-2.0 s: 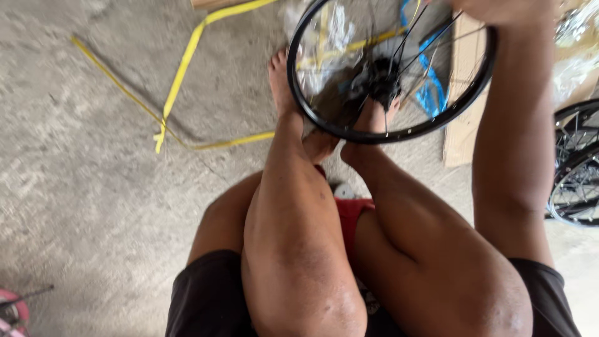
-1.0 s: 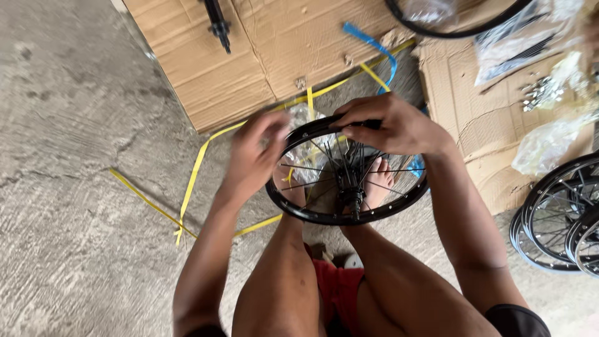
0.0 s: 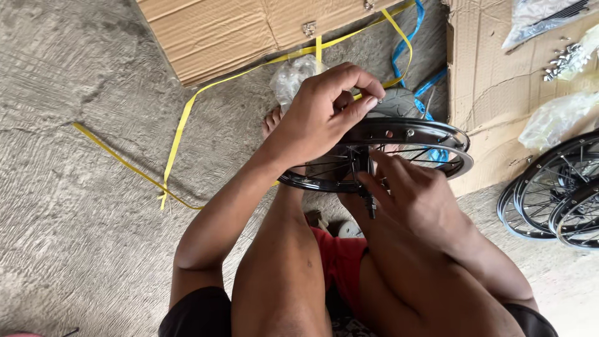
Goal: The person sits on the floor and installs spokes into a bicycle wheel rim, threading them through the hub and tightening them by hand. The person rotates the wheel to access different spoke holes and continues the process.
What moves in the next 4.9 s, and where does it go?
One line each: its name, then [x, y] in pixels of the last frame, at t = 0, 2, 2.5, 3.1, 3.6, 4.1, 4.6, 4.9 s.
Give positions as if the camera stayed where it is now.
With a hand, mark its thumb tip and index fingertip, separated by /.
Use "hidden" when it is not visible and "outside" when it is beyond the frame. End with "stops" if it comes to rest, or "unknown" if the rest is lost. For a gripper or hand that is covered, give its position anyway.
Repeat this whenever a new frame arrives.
black spoked bicycle wheel: [371, 156] [361, 128] [368, 143] [380, 152] stops
small silver spoke nipple: [380, 100] hidden hidden hidden hidden [402, 124] stops
right hand: [371, 183]/[377, 159] [367, 112]/[364, 97] [379, 132]/[381, 119] [386, 151]/[391, 149] [377, 154]/[382, 147] stops

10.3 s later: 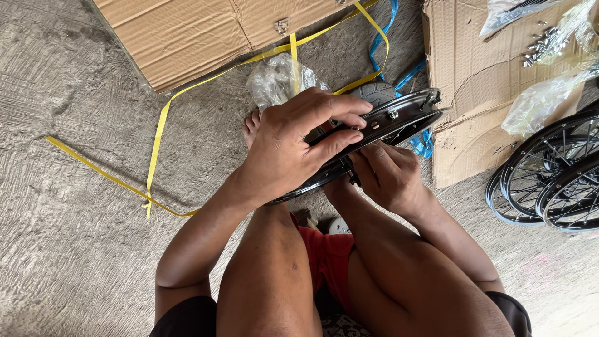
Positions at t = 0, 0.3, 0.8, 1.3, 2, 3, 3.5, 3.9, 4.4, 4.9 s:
left hand: [360, 138]/[367, 104] [358, 136]/[367, 106] [369, 142]/[351, 123] [362, 146]/[367, 128] [357, 141]/[375, 124] [358, 141]/[380, 123] [369, 147]/[380, 117] [363, 144]/[360, 122] [347, 126]/[355, 115] [347, 125]/[364, 111]

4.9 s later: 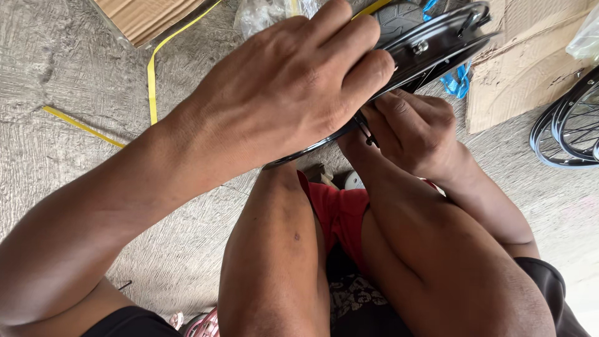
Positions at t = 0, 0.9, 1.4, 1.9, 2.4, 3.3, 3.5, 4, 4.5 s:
black spoked bicycle wheel: [376, 97] [382, 92] [395, 83] [408, 75] [401, 77] [394, 82] [396, 80] [359, 90] [374, 90]
left hand: [348, 67]/[369, 46] [345, 76]/[339, 67] [346, 73]/[317, 58] [352, 69]/[330, 59] [347, 67]/[327, 71] [343, 62]/[322, 59] [333, 69]/[314, 70] [479, 18]/[505, 6] outside
right hand: [369, 110]/[370, 101] [369, 110]/[376, 115] [376, 116]/[370, 100] [370, 118]/[373, 108] [372, 118]/[370, 106] [370, 120]/[372, 106] [365, 117]/[369, 109] [342, 136]/[335, 93] [347, 134]/[352, 93]

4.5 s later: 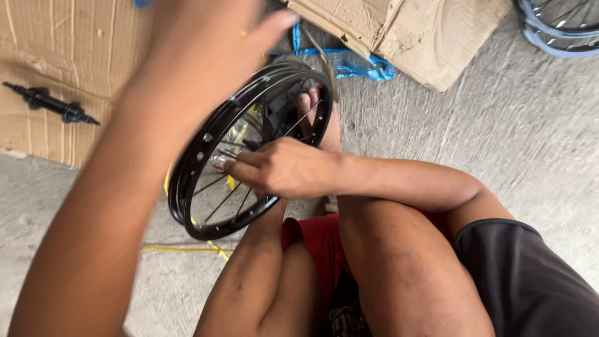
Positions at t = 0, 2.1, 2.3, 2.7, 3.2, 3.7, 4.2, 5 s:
black spoked bicycle wheel: [253, 150] [290, 156] [283, 160] [299, 154] [322, 145] [329, 147] stops
small silver spoke nipple: hidden hidden hidden hidden [383, 154] [400, 151] [396, 155] [382, 166]
left hand: [284, 17]/[259, 2] [320, 190]/[331, 186] [308, 219]/[333, 187] [344, 207]/[358, 165] [388, 186]/[383, 135] [402, 184]/[401, 131] [406, 185]/[402, 129] [406, 189]/[404, 133]

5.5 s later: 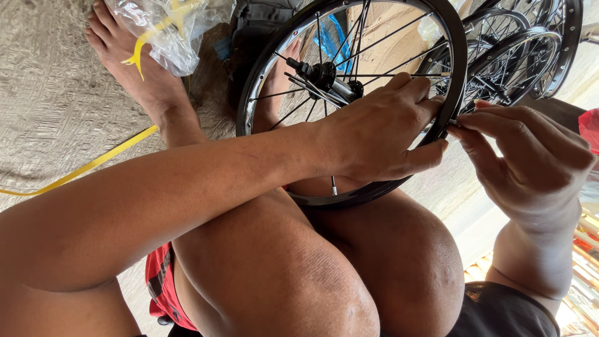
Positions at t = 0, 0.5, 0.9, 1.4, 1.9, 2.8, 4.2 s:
black spoked bicycle wheel: [348, 94] [348, 93] [348, 93] [347, 91] [345, 93] [347, 90] [311, 64]
left hand: [442, 152]/[443, 110] [440, 152]/[445, 111] [441, 153]/[439, 114] [439, 152]/[434, 120] [437, 153]/[436, 117] [437, 147]/[431, 101] outside/[355, 14]
right hand: [451, 122]/[465, 114] [450, 128]/[468, 116] [445, 134]/[466, 116] [442, 127]/[458, 117] [448, 133]/[461, 121] [460, 118]/[476, 108] [366, 59]/[372, 58]

